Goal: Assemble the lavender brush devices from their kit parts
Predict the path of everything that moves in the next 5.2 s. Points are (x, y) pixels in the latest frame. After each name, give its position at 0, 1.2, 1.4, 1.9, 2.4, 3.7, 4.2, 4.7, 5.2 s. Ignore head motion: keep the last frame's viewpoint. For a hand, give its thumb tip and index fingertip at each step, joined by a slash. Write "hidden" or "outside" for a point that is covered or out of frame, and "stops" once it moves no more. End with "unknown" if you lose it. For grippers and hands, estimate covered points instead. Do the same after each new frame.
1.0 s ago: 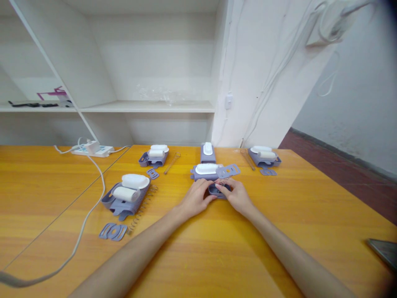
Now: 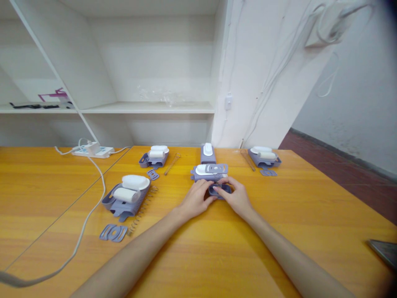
lavender end cap: (219, 191) (204, 172) (201, 171) (196, 175) (190, 171) (187, 175) (194, 178) (183, 174) (181, 174)
lavender slotted plate on a spring: (215, 169) (188, 160) (179, 168) (198, 166) (167, 146) (208, 148) (226, 164) (208, 156) (208, 158)
lavender brush device with white oval top: (207, 172) (213, 174) (213, 174) (214, 180) (215, 177) (224, 175) (223, 177) (230, 170) (231, 169)
left hand: (216, 198)/(217, 185) (206, 181)/(199, 171) (202, 177)/(196, 169) (201, 177)/(194, 171) (193, 172)/(184, 170) (184, 168)/(189, 167) (192, 169)/(198, 172) (181, 167)/(184, 171) (176, 168)/(182, 171)
right hand: (217, 188)/(219, 184) (223, 184)/(224, 168) (223, 185)/(223, 171) (215, 191)/(225, 168) (220, 188)/(225, 172) (233, 180)/(240, 165) (232, 179)/(237, 166) (240, 174)/(245, 165) (242, 173)/(245, 166)

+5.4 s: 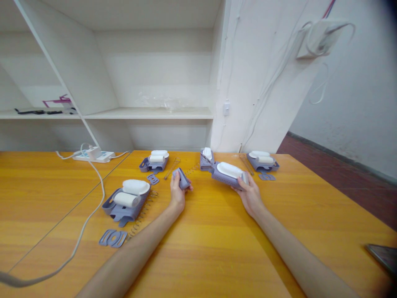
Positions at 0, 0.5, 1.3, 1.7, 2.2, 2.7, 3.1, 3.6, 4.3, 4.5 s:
lavender end cap: (182, 179) (183, 179) (185, 180) (192, 182) stops
lavender slotted plate on a spring: (208, 161) (211, 169) hidden hidden hidden hidden hidden hidden hidden hidden
lavender brush device with white oval top: (230, 174) (232, 174) (227, 177) (224, 180) (219, 182) (217, 183) (215, 183) (214, 184) (210, 185) (210, 185)
left hand: (178, 172)/(183, 176) (180, 173)/(183, 176) (183, 173)/(185, 178) (194, 175)/(194, 178) (194, 175)/(196, 180) (195, 176)/(196, 172) (197, 179)/(194, 173) (196, 178)/(194, 174) (188, 174)/(193, 175) (189, 175)/(193, 175)
right hand: (239, 178)/(243, 169) (242, 178)/(244, 171) (239, 178)/(244, 168) (238, 179)/(241, 167) (233, 182)/(237, 169) (230, 184)/(234, 171) (228, 185)/(232, 170) (227, 187)/(231, 170) (222, 195)/(227, 172) (222, 196)/(227, 172)

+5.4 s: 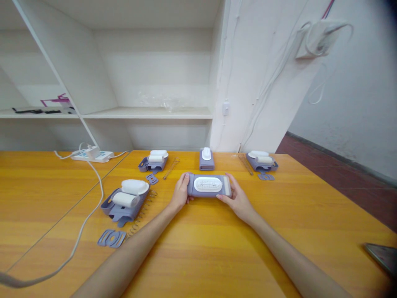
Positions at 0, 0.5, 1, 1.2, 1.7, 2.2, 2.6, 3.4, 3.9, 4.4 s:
lavender end cap: (191, 185) (191, 186) (192, 186) (192, 186) (193, 186) (194, 187) (221, 215) (225, 219) (225, 219) (218, 220)
lavender brush device with white oval top: (209, 185) (208, 186) (209, 186) (210, 186) (210, 186) (212, 183) (218, 197) (219, 200) (218, 200) (216, 198)
left hand: (189, 175)/(193, 177) (188, 176)/(192, 180) (190, 178)/(193, 178) (189, 178)/(194, 177) (191, 178)/(194, 178) (197, 181)/(197, 181) (214, 198)/(212, 185) (210, 196)/(209, 199) (204, 198)/(203, 202) (207, 196)/(203, 202)
right hand: (219, 195)/(225, 174) (219, 195)/(225, 174) (221, 194)/(225, 173) (221, 195)/(226, 174) (219, 195)/(226, 173) (226, 187)/(235, 170) (229, 183)/(228, 177) (224, 185)/(221, 182) (224, 184)/(222, 178) (216, 197)/(213, 182)

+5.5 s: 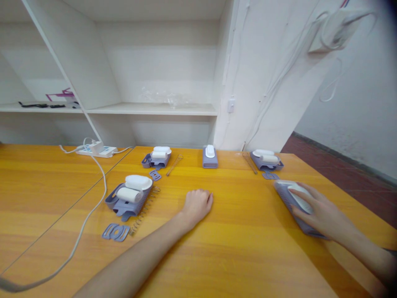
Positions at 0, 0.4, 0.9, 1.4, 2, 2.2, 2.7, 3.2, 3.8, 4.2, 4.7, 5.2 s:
lavender end cap: (318, 233) (322, 234) (326, 233) (332, 231) stops
white roller head: (270, 158) (270, 158) (270, 158) (270, 158) (270, 158) (270, 158) hidden hidden hidden (236, 169) (216, 193) (215, 192)
left hand: (213, 194)/(207, 201) (213, 194)/(207, 201) (213, 194)/(207, 201) (215, 198)/(210, 201) (212, 195)/(206, 198) (212, 195)/(206, 197) (212, 195)/(206, 197) (211, 195)/(206, 197) (211, 194)/(205, 197) (213, 195)/(207, 191) (220, 211)/(220, 183) (219, 206)/(219, 185)
right hand: (292, 206)/(290, 191) (297, 207)/(294, 191) (284, 202)/(284, 188) (219, 192)/(217, 183) (223, 188)/(219, 181) (231, 176)/(228, 169) (260, 152)/(268, 146) (261, 158)/(270, 156) unknown

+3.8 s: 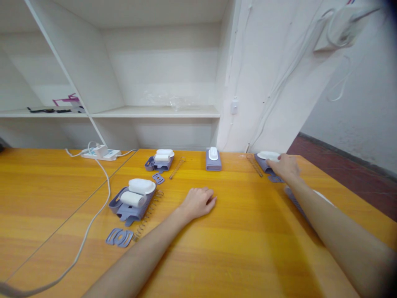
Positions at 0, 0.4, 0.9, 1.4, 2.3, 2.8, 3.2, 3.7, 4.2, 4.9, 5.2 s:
white roller head: hidden (241, 173) (221, 198) (220, 197) (219, 197) (218, 197) (218, 198) (218, 198) (216, 198) (212, 191) (215, 191)
white oval cover: (268, 156) (268, 156) (268, 156) (268, 156) (267, 161) (239, 179) (230, 198) stops
lavender housing with keyhole slots: (264, 165) (264, 165) (264, 165) (264, 165) (264, 165) (264, 165) (264, 165) (264, 163) (244, 175) (221, 196) (220, 198)
left hand: (215, 199)/(210, 201) (217, 199)/(212, 195) (225, 217)/(224, 187) (224, 212)/(224, 190) (223, 210)/(221, 184) (223, 211)/(220, 183) (224, 213)/(221, 183) (223, 212)/(221, 184) (221, 211)/(220, 183) (220, 202)/(214, 180) (220, 203)/(215, 179)

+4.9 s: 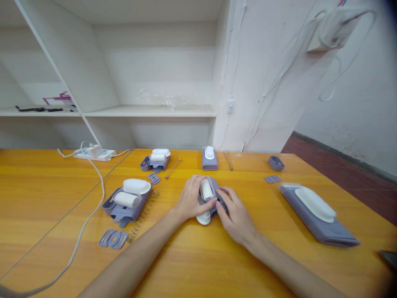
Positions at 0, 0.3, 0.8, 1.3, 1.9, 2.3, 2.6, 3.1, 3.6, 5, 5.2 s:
white roller head: (207, 190) (209, 190) (216, 186) (232, 185) (239, 186) (244, 181) (249, 181) (238, 181) (235, 182) (232, 187) (232, 187)
white oval cover: (203, 216) (203, 216) (203, 216) (201, 204) (182, 188) stops
lavender housing with keyhole slots: (215, 195) (215, 196) (215, 196) (215, 196) (216, 195) (213, 194) (209, 192) (212, 193) (210, 188) (216, 193) (217, 192)
clear plastic cap: hidden hidden hidden hidden (237, 181) (239, 182) (246, 183) hidden hidden (255, 187) (255, 187)
left hand: (215, 201)/(209, 179) (215, 202)/(210, 178) (215, 210)/(214, 180) (208, 208)/(206, 198) (213, 208)/(212, 193) (224, 219)/(215, 200) (212, 207)/(214, 196) (203, 194)/(209, 194) (211, 203)/(217, 195) (218, 205)/(215, 192) (218, 205)/(216, 189)
right hand: (219, 203)/(215, 191) (210, 200)/(210, 183) (216, 193)/(215, 180) (231, 183)/(234, 172) (242, 181)/(234, 179) (239, 177)/(244, 175) (245, 179)/(251, 180) (238, 174)/(239, 172) (236, 178)/(236, 171) (231, 180)/(229, 176) (231, 181)/(229, 176)

